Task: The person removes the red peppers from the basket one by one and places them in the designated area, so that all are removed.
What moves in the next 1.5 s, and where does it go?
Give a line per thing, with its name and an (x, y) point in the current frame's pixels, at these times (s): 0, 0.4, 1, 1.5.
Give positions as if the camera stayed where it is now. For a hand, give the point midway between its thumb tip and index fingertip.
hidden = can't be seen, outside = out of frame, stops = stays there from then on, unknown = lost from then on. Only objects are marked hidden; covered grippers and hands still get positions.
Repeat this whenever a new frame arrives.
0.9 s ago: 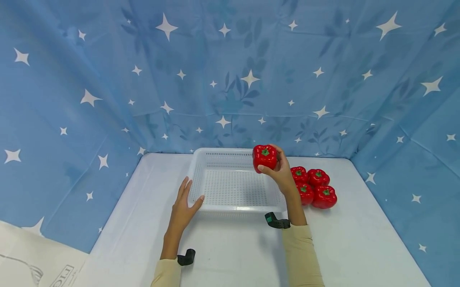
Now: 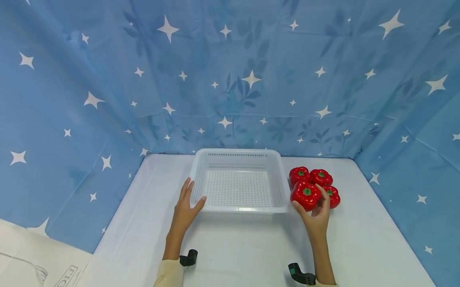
red bell pepper: (306, 195) (310, 212) (314, 216) (316, 217)
right hand: (310, 194) (314, 209) (318, 213) (321, 213)

